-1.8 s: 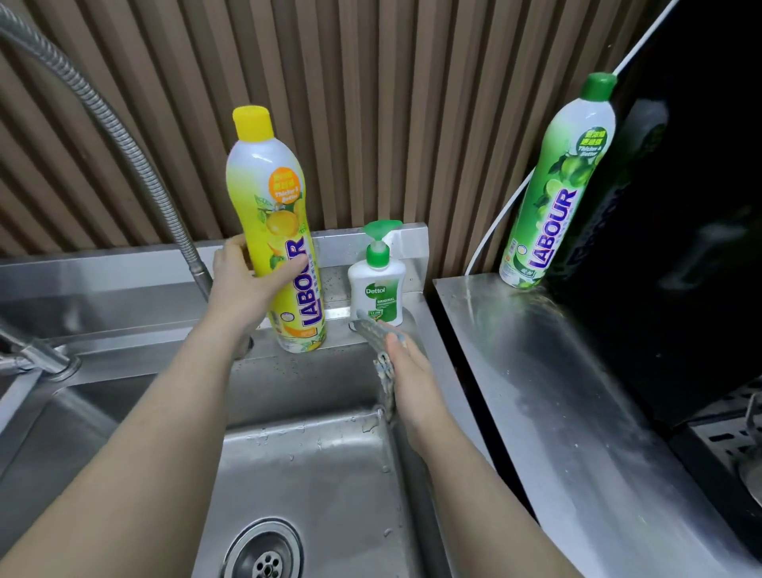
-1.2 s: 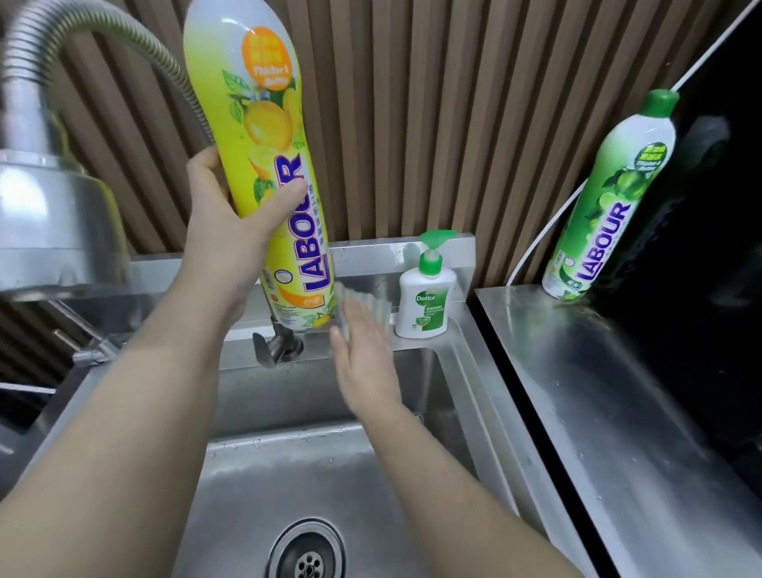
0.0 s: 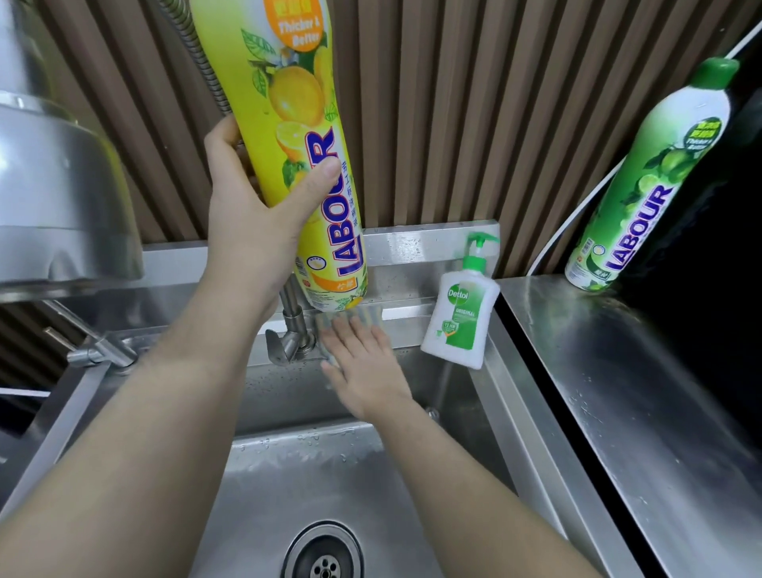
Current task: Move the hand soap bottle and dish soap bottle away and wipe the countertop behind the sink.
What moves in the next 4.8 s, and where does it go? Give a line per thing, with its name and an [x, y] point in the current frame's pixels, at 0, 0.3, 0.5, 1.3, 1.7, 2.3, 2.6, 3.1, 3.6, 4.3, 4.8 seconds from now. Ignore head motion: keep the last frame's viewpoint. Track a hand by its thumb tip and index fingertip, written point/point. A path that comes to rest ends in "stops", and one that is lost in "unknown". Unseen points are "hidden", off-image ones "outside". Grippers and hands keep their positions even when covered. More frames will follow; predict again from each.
yellow dish soap bottle: [292, 119] [308, 126] [347, 183] [339, 234] [282, 244] [215, 279] [202, 310] [265, 298] [297, 285] [351, 234] [336, 171]
blue and yellow striped rag: [348, 324] [393, 317] [418, 315] [434, 289] [452, 261] [360, 256] [352, 268] [376, 251] [431, 274] [444, 304] [437, 319]
left hand: [332, 163]/[262, 124] [346, 175]/[278, 136] [380, 226]/[322, 183] [365, 284]/[316, 219] [312, 307]/[262, 245] [261, 346]/[198, 277] [248, 367]/[192, 309] [307, 358]/[252, 301] [328, 354]/[282, 286] [374, 272]/[323, 217] [354, 231]/[296, 156]
right hand: [328, 360]/[326, 323] [372, 353]/[370, 315] [394, 347]/[393, 312] [461, 254]/[446, 249] [406, 266]/[433, 233] [323, 304]/[312, 266] [322, 304]/[301, 276] [342, 291]/[326, 256] [400, 242]/[452, 243] [411, 316]/[418, 282] [396, 342]/[400, 308]

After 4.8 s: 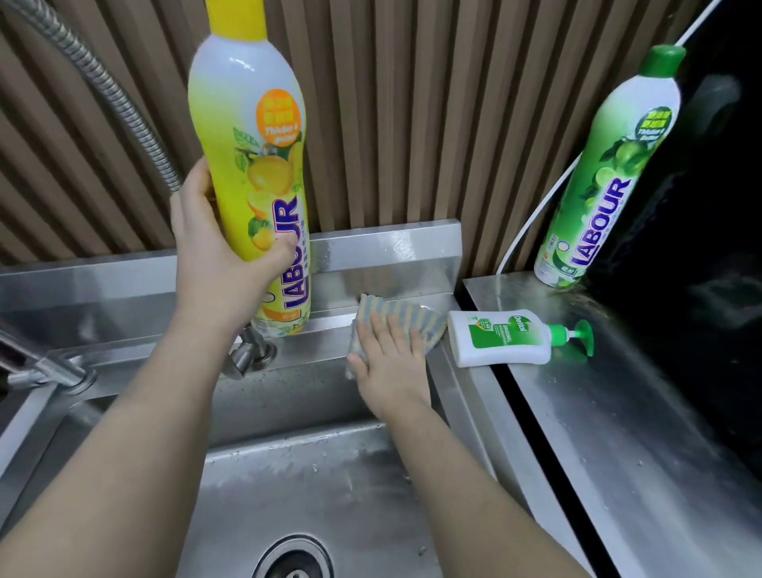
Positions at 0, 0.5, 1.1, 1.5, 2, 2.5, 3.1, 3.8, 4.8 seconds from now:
yellow dish soap bottle: [258, 176] [241, 151] [243, 128] [234, 128] [256, 173] [289, 232] [285, 243] stops
blue and yellow striped rag: [399, 324] [336, 335] [386, 326] [359, 329] [396, 324] [398, 333] [385, 382] [414, 429] [565, 478]
left hand: [287, 238]/[221, 161] [277, 210]/[208, 135] [277, 199]/[225, 124] [270, 195]/[215, 127] [289, 231]/[236, 161] [313, 275]/[269, 218] [255, 328]/[232, 287] [386, 372]/[376, 380] [532, 368]/[489, 320]
right hand: [355, 350]/[362, 314] [290, 374]/[294, 335] [333, 359]/[347, 318] [308, 359]/[318, 321] [346, 349]/[364, 311] [358, 372]/[356, 332] [372, 364]/[359, 353] [416, 403]/[423, 371] [587, 419]/[580, 422]

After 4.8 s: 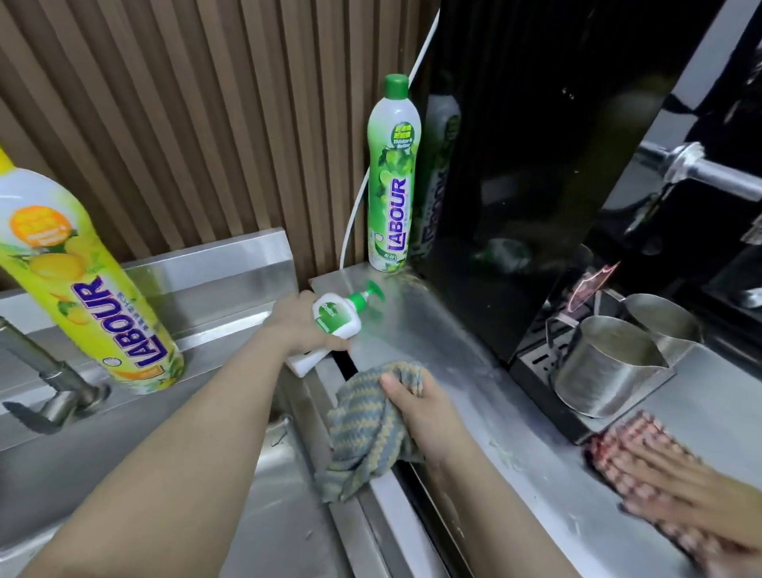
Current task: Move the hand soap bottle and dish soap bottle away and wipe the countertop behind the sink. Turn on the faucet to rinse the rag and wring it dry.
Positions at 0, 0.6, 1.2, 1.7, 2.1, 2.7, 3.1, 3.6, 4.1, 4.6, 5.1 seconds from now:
white hand soap pump bottle: [331, 322] [214, 305] [208, 311] stops
blue and yellow striped rag: [369, 427] [335, 419] [325, 414] [164, 486] outside outside outside outside outside outside outside
left hand: [354, 345]/[325, 312] [256, 306]/[183, 308] [239, 325]/[176, 319] [65, 476]/[104, 485] outside outside outside outside outside outside outside
right hand: [381, 376]/[379, 380] [341, 370]/[340, 376] [332, 365]/[329, 372] [198, 400]/[191, 422] outside outside outside outside outside outside outside

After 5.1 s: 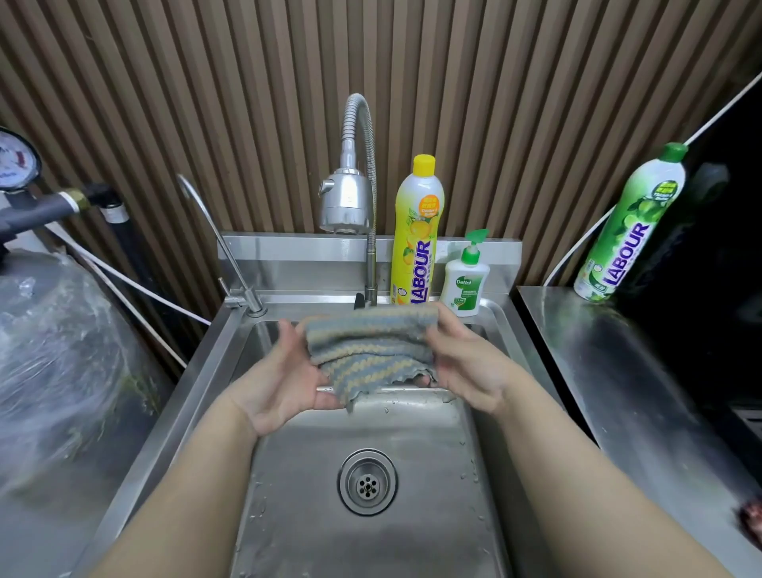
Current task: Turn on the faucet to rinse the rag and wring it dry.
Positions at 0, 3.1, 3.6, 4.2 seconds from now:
blue and yellow striped rag: [371, 349] [284, 377] [309, 385] [361, 429]
left hand: [304, 319]/[350, 329] [278, 383]/[294, 374] [304, 385]/[317, 384] [357, 395]/[372, 415]
right hand: [413, 327]/[403, 318] [327, 309]/[331, 291] [340, 332]/[342, 349] [376, 441]/[370, 405]

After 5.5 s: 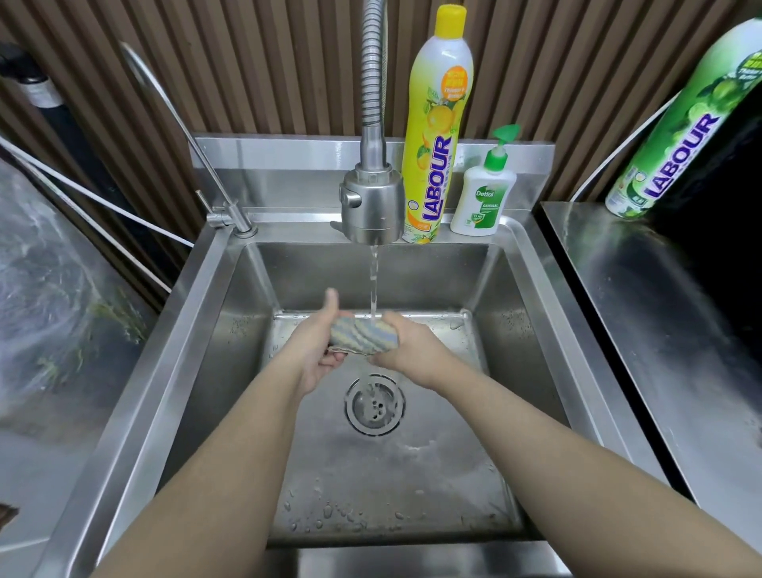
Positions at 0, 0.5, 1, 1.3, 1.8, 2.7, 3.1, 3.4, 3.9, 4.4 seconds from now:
left hand: [337, 289]/[355, 319] [363, 303]/[346, 314] [367, 311]/[349, 321] [347, 313]/[349, 294] [367, 288]/[340, 306] [351, 316]/[345, 302] [357, 294]/[330, 314] [369, 296]/[357, 325] [341, 310]/[352, 298] [379, 359]/[362, 348]
right hand: [370, 354]/[378, 338] [367, 370]/[384, 355] [380, 357]/[373, 341] [370, 344]/[388, 359] [367, 359]/[380, 347] [371, 297]/[375, 346] [355, 363]/[357, 325] [357, 365]/[368, 340] [358, 360]/[392, 357] [397, 327]/[388, 311]

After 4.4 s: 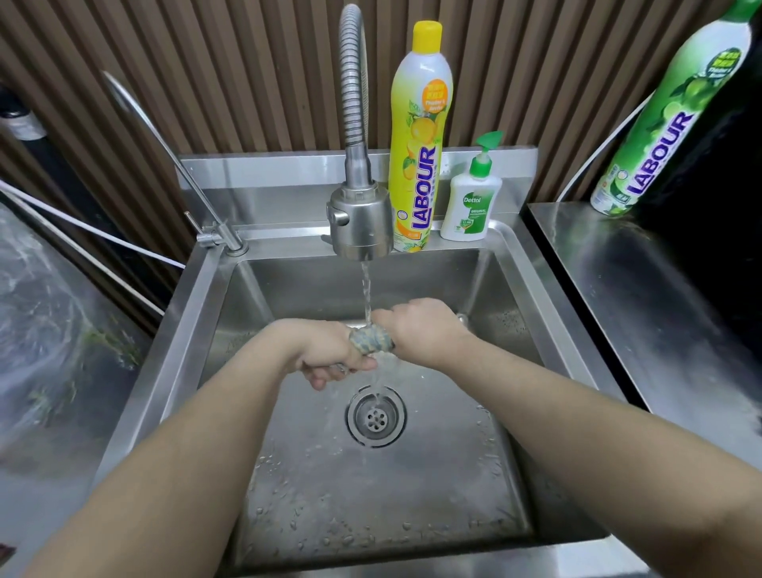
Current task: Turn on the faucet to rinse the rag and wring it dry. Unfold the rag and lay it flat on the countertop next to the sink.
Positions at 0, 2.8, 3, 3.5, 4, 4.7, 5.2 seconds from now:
blue and yellow striped rag: [369, 341] [294, 299] [338, 347] [482, 378] outside outside outside
left hand: [377, 371]/[359, 361] [288, 278]/[291, 327] [338, 325]/[339, 357] [459, 392]/[452, 366] [756, 426]/[749, 426] outside outside
right hand: [393, 338]/[383, 322] [373, 259]/[365, 247] [357, 364]/[348, 308] [506, 377]/[521, 383] outside outside outside

